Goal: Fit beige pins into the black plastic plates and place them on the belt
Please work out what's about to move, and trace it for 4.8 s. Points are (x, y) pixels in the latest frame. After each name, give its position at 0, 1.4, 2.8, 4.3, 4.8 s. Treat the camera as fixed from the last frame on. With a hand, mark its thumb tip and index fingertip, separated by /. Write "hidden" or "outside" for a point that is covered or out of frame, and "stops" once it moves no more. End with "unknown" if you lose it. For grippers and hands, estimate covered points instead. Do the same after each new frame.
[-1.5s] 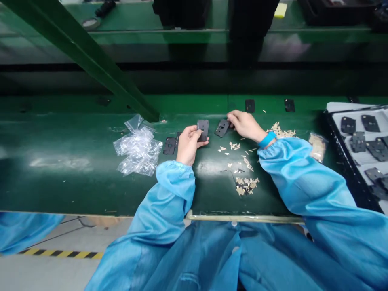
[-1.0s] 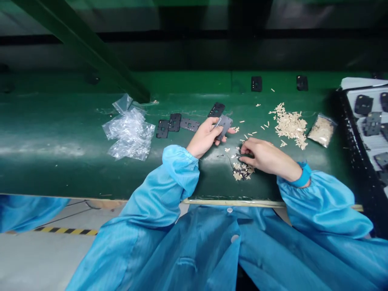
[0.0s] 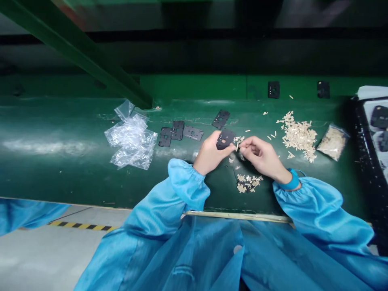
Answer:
black plastic plate: (226, 139) (218, 134) (225, 138) (232, 140) (232, 141)
left hand: (234, 147)/(229, 141) (228, 139)/(222, 139) (237, 149)/(229, 133) (234, 144)/(234, 141) (233, 145)/(233, 142)
right hand: (241, 149)/(241, 148) (245, 150)/(246, 150) (249, 142)/(252, 144) (242, 154)/(246, 155) (242, 154)/(245, 156)

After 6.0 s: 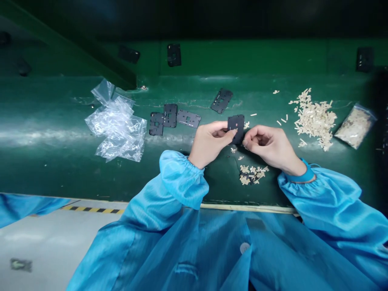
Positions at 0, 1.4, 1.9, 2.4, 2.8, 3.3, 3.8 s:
black plastic plate: (236, 129) (238, 128) (241, 126) (244, 126) (250, 130) (247, 128) (238, 126)
left hand: (237, 132)/(238, 126) (239, 132)/(238, 127) (238, 131)/(238, 126) (237, 130)/(236, 130) (242, 133)/(241, 133) (242, 130)/(240, 134) (238, 128)/(237, 126)
right hand: (242, 144)/(247, 146) (243, 141)/(248, 143) (245, 140)/(250, 145) (248, 140)/(249, 144) (252, 141)/(254, 146) (245, 149)/(251, 146) (244, 141)/(249, 142)

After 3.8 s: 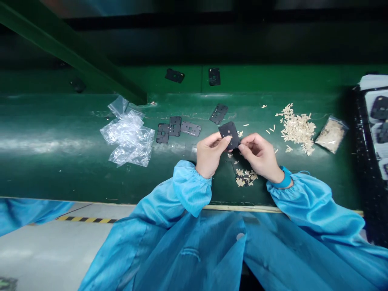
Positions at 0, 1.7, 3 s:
black plastic plate: (229, 136) (289, 69) (289, 69)
black plastic plate: (214, 77) hidden (235, 153)
left hand: (232, 137)/(231, 135) (226, 73)/(227, 71) (244, 159)/(237, 155)
right hand: (237, 148)/(242, 148) (256, 148)/(254, 149) (245, 163)/(247, 164)

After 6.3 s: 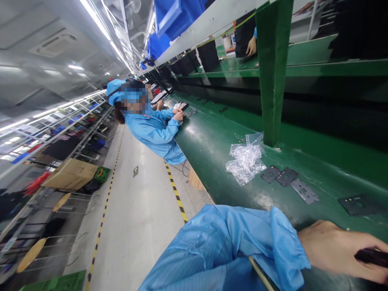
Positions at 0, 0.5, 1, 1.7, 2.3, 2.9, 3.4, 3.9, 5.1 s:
black plastic plate: hidden hidden (375, 251) (349, 225) (356, 229) (353, 227) (355, 232) (355, 232) (365, 239)

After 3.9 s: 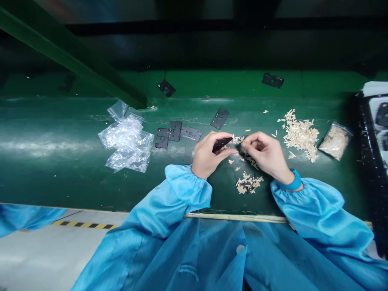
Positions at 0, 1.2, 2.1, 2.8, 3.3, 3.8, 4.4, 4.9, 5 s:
black plastic plate: (222, 144) (229, 142) (230, 143) (230, 143) (230, 144) (227, 140) (233, 145) (230, 142) (229, 142)
left hand: (237, 152)/(231, 137) (229, 143)/(231, 140) (230, 144)/(233, 142) (230, 143)/(233, 141) (232, 142)/(232, 139) (228, 139)/(229, 137) (234, 143)/(235, 143) (232, 141)/(231, 142) (231, 140)/(231, 141)
right hand: (244, 144)/(247, 146) (239, 156)/(240, 156) (237, 157)/(238, 157) (238, 157)/(239, 156) (235, 153)/(239, 156) (241, 149)/(242, 153) (242, 153)/(243, 156) (235, 157)/(240, 153) (236, 159)/(240, 153)

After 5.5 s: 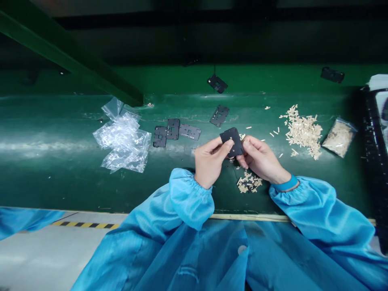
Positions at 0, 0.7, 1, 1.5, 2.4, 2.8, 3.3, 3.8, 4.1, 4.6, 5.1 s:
black plastic plate: (232, 141) (227, 139) (231, 140) (230, 141) (234, 143) (233, 140) (319, 69) stops
black plastic plate: (191, 61) (191, 61) (191, 61) (191, 61) (191, 61) (191, 61) (217, 71) (235, 78) (248, 141) (238, 142) (229, 143)
left hand: (232, 140)/(231, 137) (229, 138)/(227, 137) (235, 140)/(231, 143) (234, 140)/(232, 143) (240, 144)/(235, 146) (236, 139)/(234, 143) (227, 73)/(227, 68) (235, 90)/(232, 89) (245, 147)/(240, 137) (239, 142)/(232, 136) (227, 130)/(224, 134)
right hand: (244, 141)/(244, 152) (240, 151)/(241, 150) (243, 149)/(246, 147) (247, 146)/(245, 147) (247, 144)/(251, 150) (247, 139)/(251, 138) (255, 134)/(251, 132) (256, 134)/(251, 133) (253, 135)/(251, 133) (246, 143)/(249, 144) (264, 158)/(265, 159)

